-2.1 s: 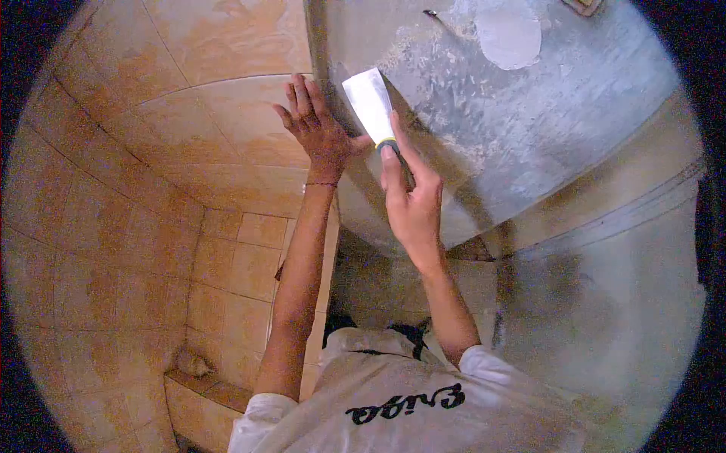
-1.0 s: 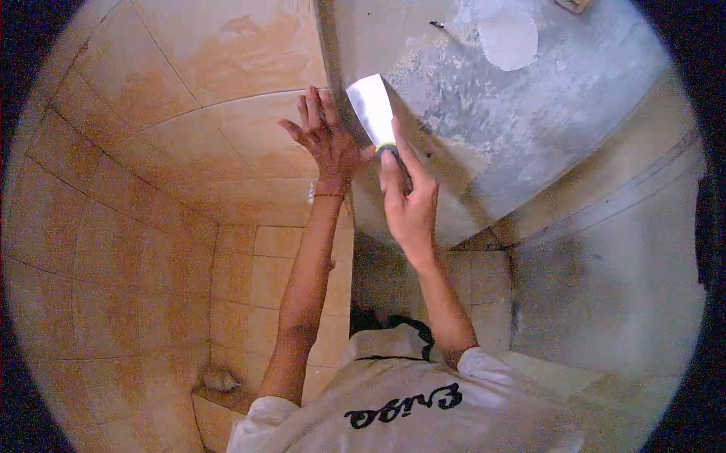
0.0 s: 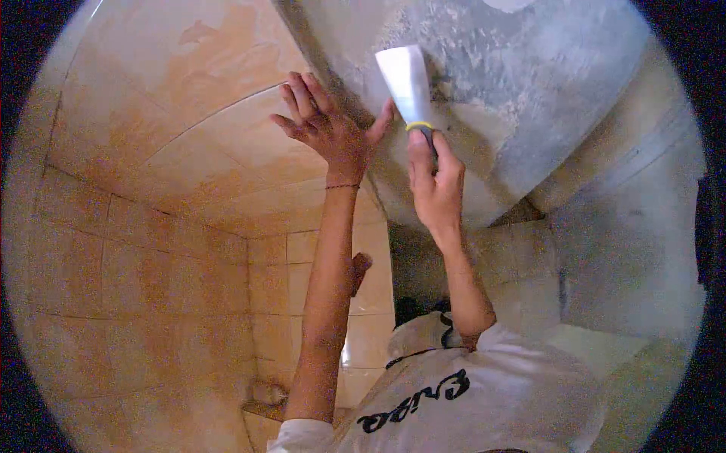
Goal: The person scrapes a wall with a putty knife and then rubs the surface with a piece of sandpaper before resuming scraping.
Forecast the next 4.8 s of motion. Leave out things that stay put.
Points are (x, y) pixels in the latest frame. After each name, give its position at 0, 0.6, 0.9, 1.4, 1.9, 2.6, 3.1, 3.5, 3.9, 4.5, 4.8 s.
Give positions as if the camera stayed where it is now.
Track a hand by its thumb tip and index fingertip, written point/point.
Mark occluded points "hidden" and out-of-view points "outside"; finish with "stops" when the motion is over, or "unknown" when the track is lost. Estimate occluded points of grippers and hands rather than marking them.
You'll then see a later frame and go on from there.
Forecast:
putty knife with gray and yellow handle: (413, 108) (403, 105) (403, 105) (403, 103) (379, 108) (367, 102) stops
left hand: (390, 101)/(308, 74) (393, 105)/(303, 75) (389, 102)/(306, 76) (375, 100)/(305, 76) (356, 113)/(305, 79) (328, 99)/(300, 82) (337, 95)/(306, 76) (346, 99)/(309, 80) (341, 96)/(309, 77) (332, 96)/(307, 77) (332, 96)/(308, 78)
right hand: (411, 137)/(411, 146) (404, 136)/(405, 144) (406, 133)/(406, 139) (407, 131)/(407, 139) (387, 134)/(386, 140) (373, 133)/(377, 138) (375, 127)/(380, 136) (373, 134)/(379, 138) (370, 131)/(374, 137) (367, 128)/(373, 133) (364, 128)/(371, 136)

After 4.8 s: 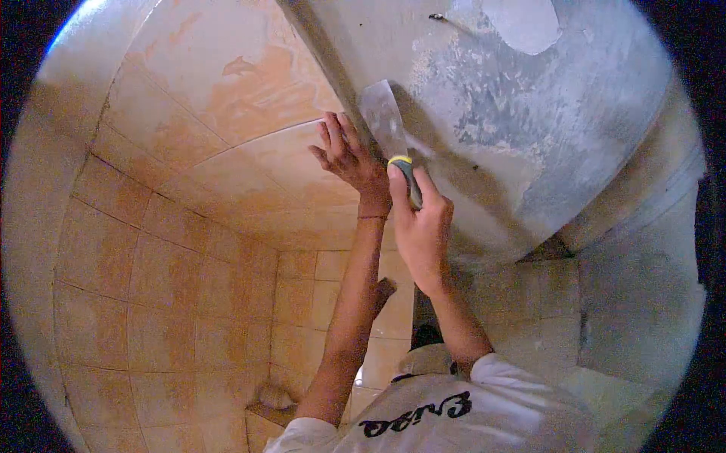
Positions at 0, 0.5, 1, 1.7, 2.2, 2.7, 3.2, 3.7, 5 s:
right hand: (390, 172)/(399, 176) (396, 170)/(404, 172) (398, 171)/(408, 125) (393, 176)/(411, 132) (390, 177)/(406, 133) (387, 179)/(404, 137) (387, 178)/(405, 135) (387, 175)/(403, 130) (394, 175)/(410, 131)

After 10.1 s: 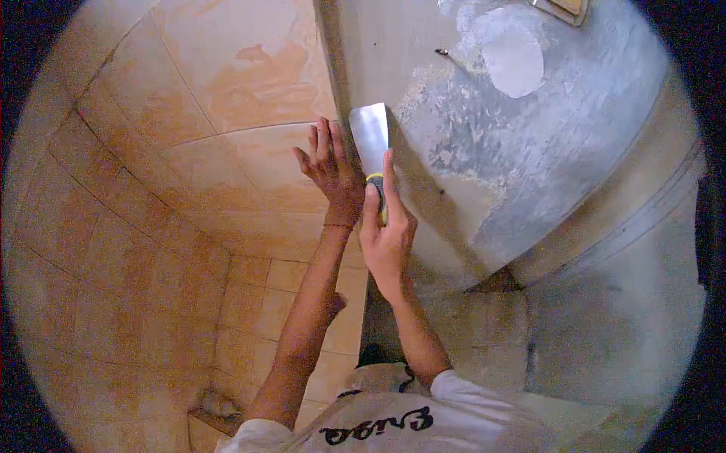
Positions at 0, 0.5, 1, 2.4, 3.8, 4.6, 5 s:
putty knife with gray and yellow handle: (373, 159) (374, 158) (375, 153) (380, 170) (419, 184) (412, 188) (414, 190)
left hand: (347, 148)/(332, 120) (350, 144)/(330, 122) (351, 145)/(331, 124) (360, 151)/(331, 124) (402, 204)/(318, 179) unknown
right hand: (372, 189)/(391, 152) (373, 188)/(391, 152) (373, 184)/(391, 149) (379, 198)/(394, 164) (425, 214)/(435, 179) (431, 211)/(415, 182) (434, 208)/(414, 179)

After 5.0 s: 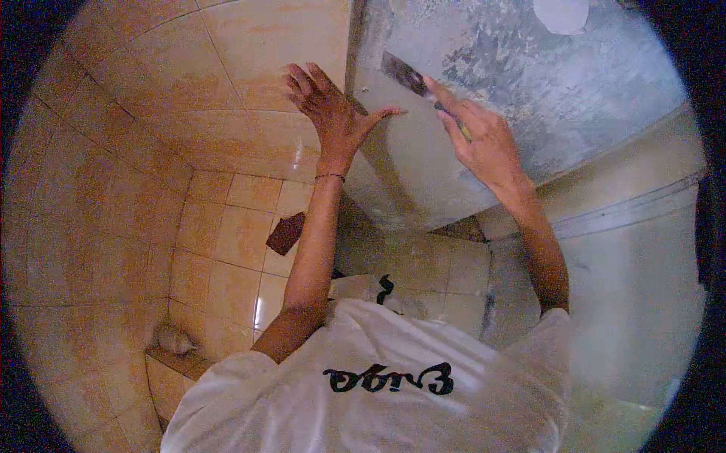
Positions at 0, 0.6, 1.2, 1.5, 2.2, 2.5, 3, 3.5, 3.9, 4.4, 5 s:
putty knife with gray and yellow handle: (422, 89) (419, 93) (415, 94) (417, 94) (405, 95) (405, 96) (405, 97) (407, 93) (408, 97) stops
right hand: (441, 115)/(426, 76) (438, 122)/(427, 85) (435, 123)/(424, 89) (435, 126)/(426, 90) (420, 130)/(411, 89) (419, 128)/(412, 90) (417, 128)/(416, 90) (416, 125)/(417, 85) (420, 131)/(418, 91) (414, 132)/(419, 92) (414, 130)/(418, 94)

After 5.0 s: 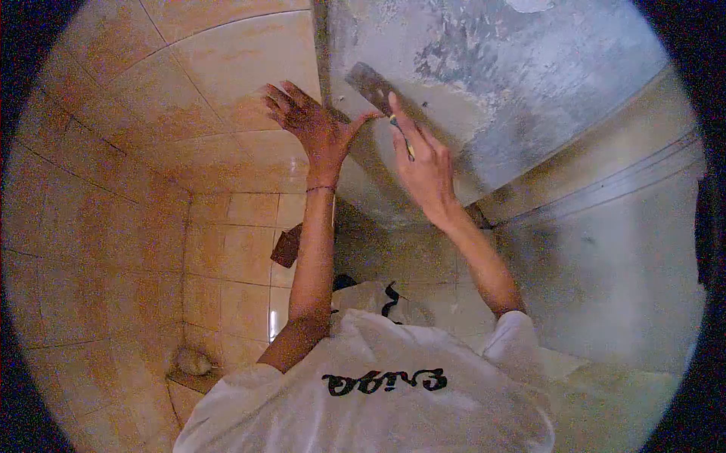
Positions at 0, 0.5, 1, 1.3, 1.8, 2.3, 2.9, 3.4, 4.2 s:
putty knife with gray and yellow handle: (382, 103) (385, 103) (427, 81) (419, 82) (374, 72) (376, 47) (401, 60) (392, 55) (394, 62)
right hand: (396, 133)/(394, 96) (395, 133)/(397, 95) (426, 121)/(430, 99) (417, 117)/(441, 80) (381, 102)/(394, 62) (390, 81)/(401, 40) (412, 85)/(422, 46) (399, 78)/(408, 48) (403, 87)/(413, 50)

